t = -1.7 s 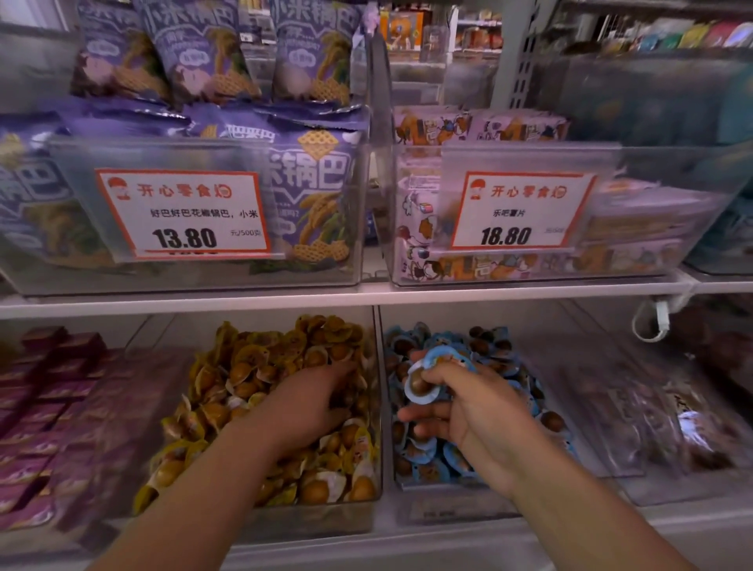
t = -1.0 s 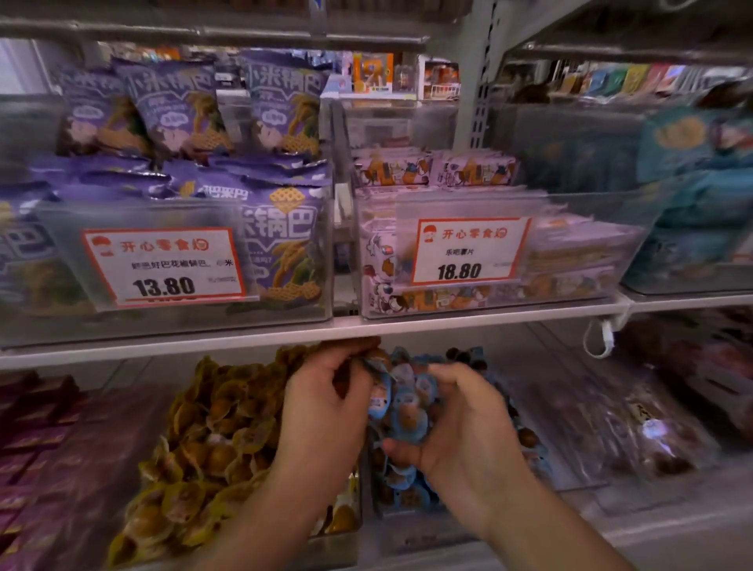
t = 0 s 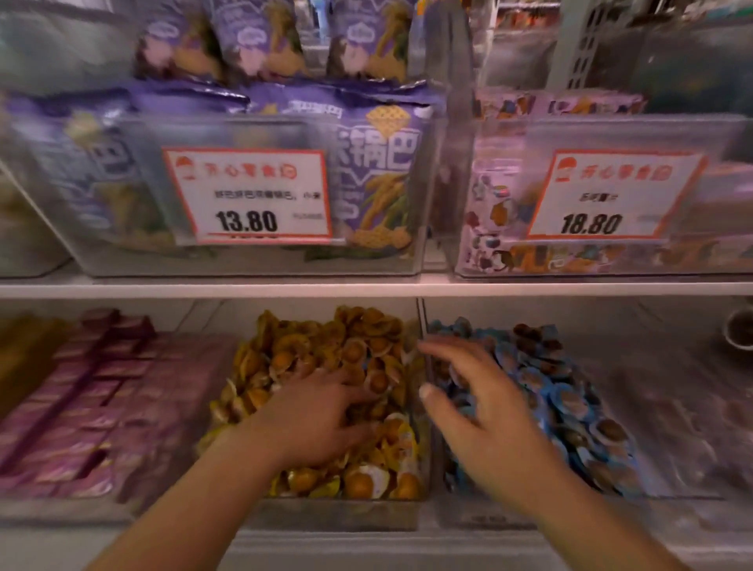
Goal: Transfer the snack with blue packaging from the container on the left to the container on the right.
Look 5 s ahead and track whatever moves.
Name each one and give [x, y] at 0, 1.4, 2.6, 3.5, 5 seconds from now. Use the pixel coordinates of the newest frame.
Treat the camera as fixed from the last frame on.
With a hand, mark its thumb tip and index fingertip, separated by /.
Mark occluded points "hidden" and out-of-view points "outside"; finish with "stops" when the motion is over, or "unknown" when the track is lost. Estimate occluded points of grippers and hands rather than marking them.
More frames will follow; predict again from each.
left hand: [378, 426]/[379, 394] [366, 411]/[370, 344] [375, 399]/[364, 397] [388, 421]/[389, 384] [269, 346]/[268, 353]
right hand: [422, 384]/[410, 344] [415, 403]/[388, 362] [413, 403]/[390, 367] [411, 402]/[389, 368] [298, 435]/[291, 409]

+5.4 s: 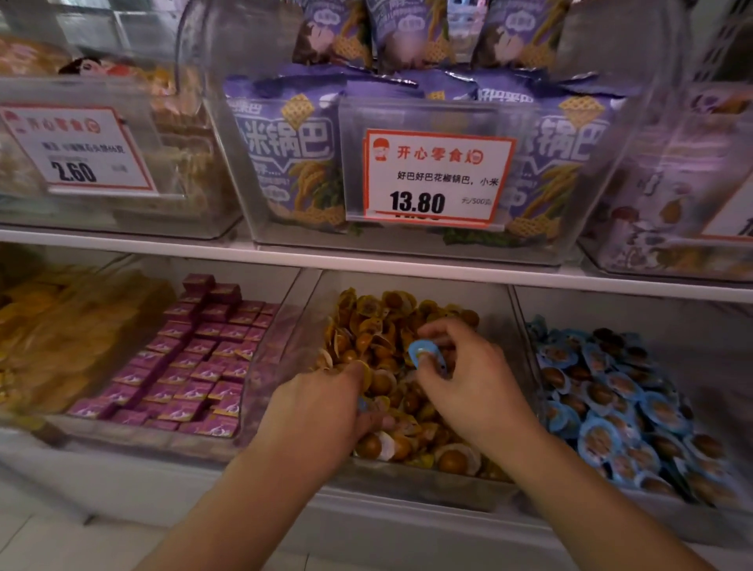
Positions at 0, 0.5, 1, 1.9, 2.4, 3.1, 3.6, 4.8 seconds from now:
blue-wrapped egg snack: [362, 406] [420, 352] hidden hidden hidden hidden hidden hidden
left hand: [395, 407]/[360, 378] [474, 333]/[452, 344] [628, 344]/[616, 292] [494, 363]/[489, 338] [421, 330]/[406, 322] [451, 366]/[455, 312] [477, 358]/[474, 331] [369, 335]/[389, 339]
right hand: [416, 358]/[414, 338] [466, 323]/[414, 335] [596, 309]/[532, 315] [507, 376]/[499, 313] [511, 378]/[495, 318] [514, 377]/[493, 316] [508, 379]/[490, 319] [385, 373]/[373, 355]

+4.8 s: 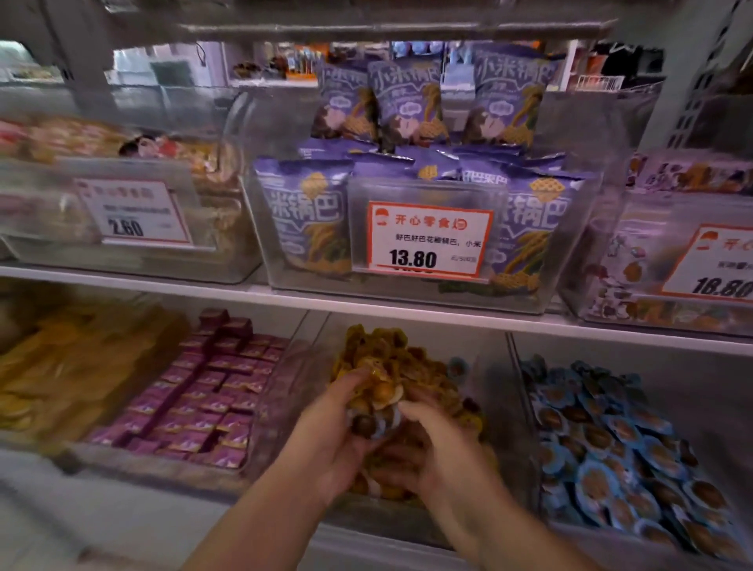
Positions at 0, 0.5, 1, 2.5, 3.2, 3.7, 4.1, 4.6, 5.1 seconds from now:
blue-wrapped egg snack: [376, 421] [378, 429] [423, 469] [583, 429] [598, 459] [611, 486] hidden hidden hidden
blue-wrapped egg snack: [458, 369] [458, 369] [458, 369] [458, 369] [494, 377] [542, 389] hidden hidden hidden
handful of yellow-wrapped egg snacks: [379, 391] [339, 372] [374, 378] hidden hidden hidden hidden hidden hidden
left hand: [374, 371]/[393, 376] [346, 357]/[358, 353] [367, 375]/[377, 351] [474, 400]/[474, 395] [474, 384]/[467, 366] [564, 384]/[550, 366] [548, 403]/[565, 382] [496, 477]/[494, 426] [463, 385]/[464, 369]
right hand: [387, 409]/[377, 392] [386, 416]/[381, 401] [388, 412]/[392, 387] [572, 394]/[569, 392] [562, 398]/[561, 396] [579, 388]/[545, 406] [604, 407]/[586, 409] [523, 398]/[513, 364] [511, 403]/[519, 364]

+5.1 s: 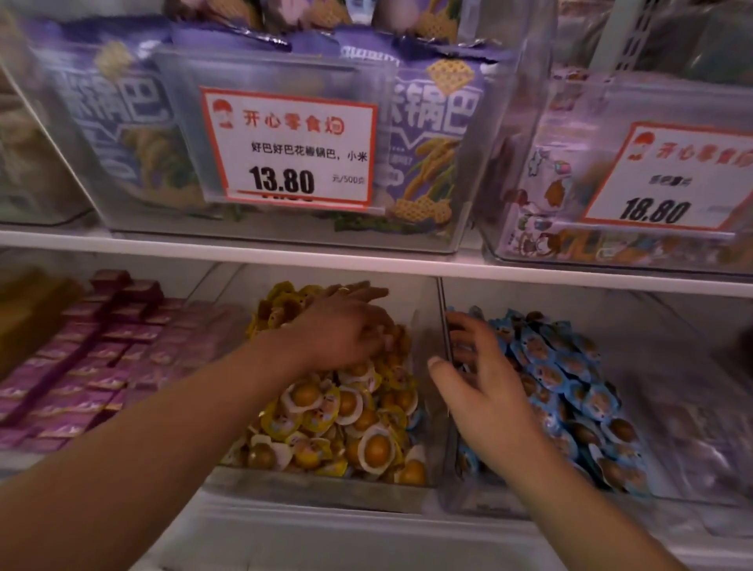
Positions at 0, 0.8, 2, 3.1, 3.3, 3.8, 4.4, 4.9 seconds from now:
left hand: [391, 341]/[395, 324] [369, 364]/[373, 342] [388, 345]/[394, 328] [414, 396]/[406, 381] [400, 392]/[408, 380] [355, 402]/[356, 382] [352, 436]/[350, 385] [381, 411]/[376, 385]
right hand: [432, 357]/[441, 315] [431, 356]/[441, 309] [456, 337]/[449, 344] stops

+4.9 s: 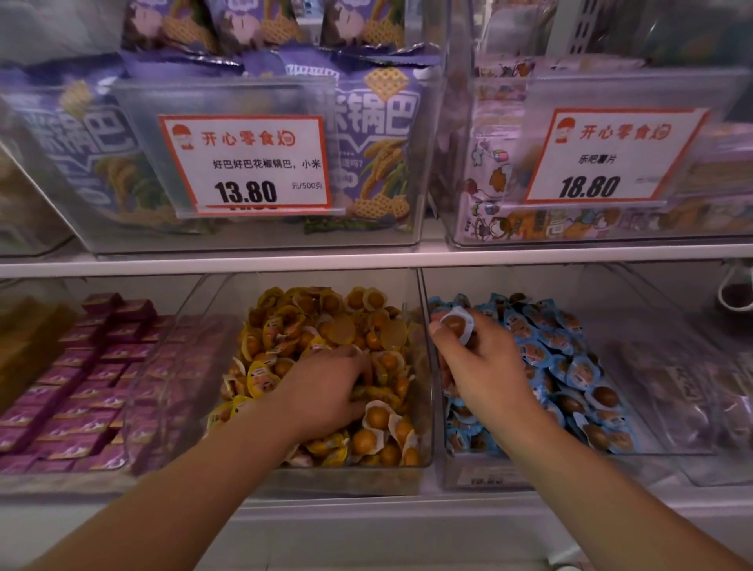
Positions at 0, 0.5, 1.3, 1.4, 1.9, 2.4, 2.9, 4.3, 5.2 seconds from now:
blue-wrapped egg snack: [455, 325] [455, 324] [367, 338] [358, 345] [336, 347] hidden hidden hidden hidden
blue-wrapped egg snack: hidden hidden [319, 314] [315, 330] [261, 337] hidden hidden hidden hidden
blue-wrapped egg snack: hidden hidden hidden hidden hidden hidden [487, 361] [381, 352] [374, 350]
left hand: [376, 403]/[369, 378] [380, 397]/[383, 379] [326, 331]/[330, 324] [322, 348]/[324, 332] [271, 353]/[285, 304] [400, 372]/[368, 275] [354, 358]/[370, 341] [357, 446]/[361, 408] [345, 452]/[331, 474]
right hand: [436, 322]/[432, 337] [435, 323]/[432, 338] [343, 344]/[332, 337] [333, 354]/[325, 346] [327, 343]/[318, 335] [362, 317]/[357, 301] [472, 358]/[463, 334] [387, 347]/[373, 334] [381, 343]/[367, 332]

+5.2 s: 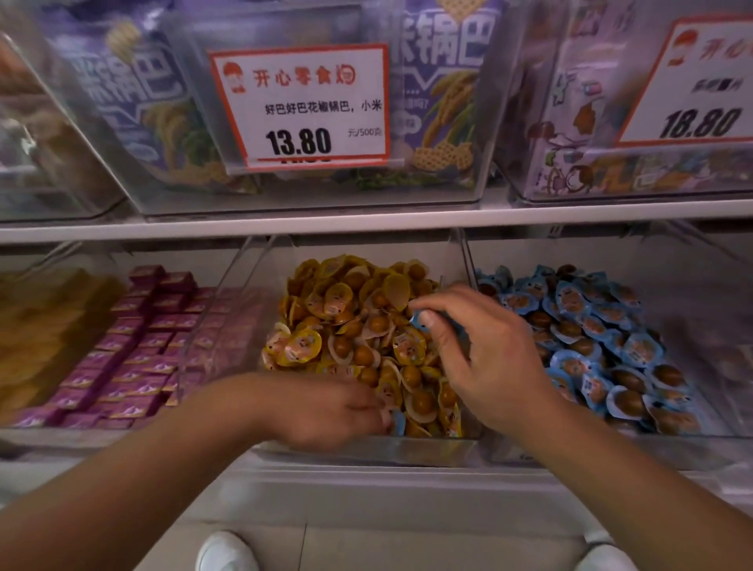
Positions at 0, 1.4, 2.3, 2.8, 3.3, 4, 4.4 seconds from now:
blue-wrapped egg snack: [421, 320] [426, 312] [427, 279] hidden hidden hidden hidden
blue-wrapped egg snack: [397, 423] [341, 331] [423, 319] hidden hidden hidden hidden
blue-wrapped egg snack: hidden [417, 425] [417, 425] [417, 425] [400, 431] hidden hidden
left hand: [390, 422]/[375, 443] [358, 305]/[371, 316] [336, 281]/[357, 266] [402, 383]/[390, 407] [425, 408]/[434, 422] [341, 350]/[346, 340] [313, 371]/[342, 362]
right hand: [429, 313]/[414, 302] [431, 300]/[411, 292] [399, 287]/[397, 278] [621, 285]/[592, 281] [507, 323]/[463, 322] [373, 393]/[374, 410] [333, 412]/[357, 415]

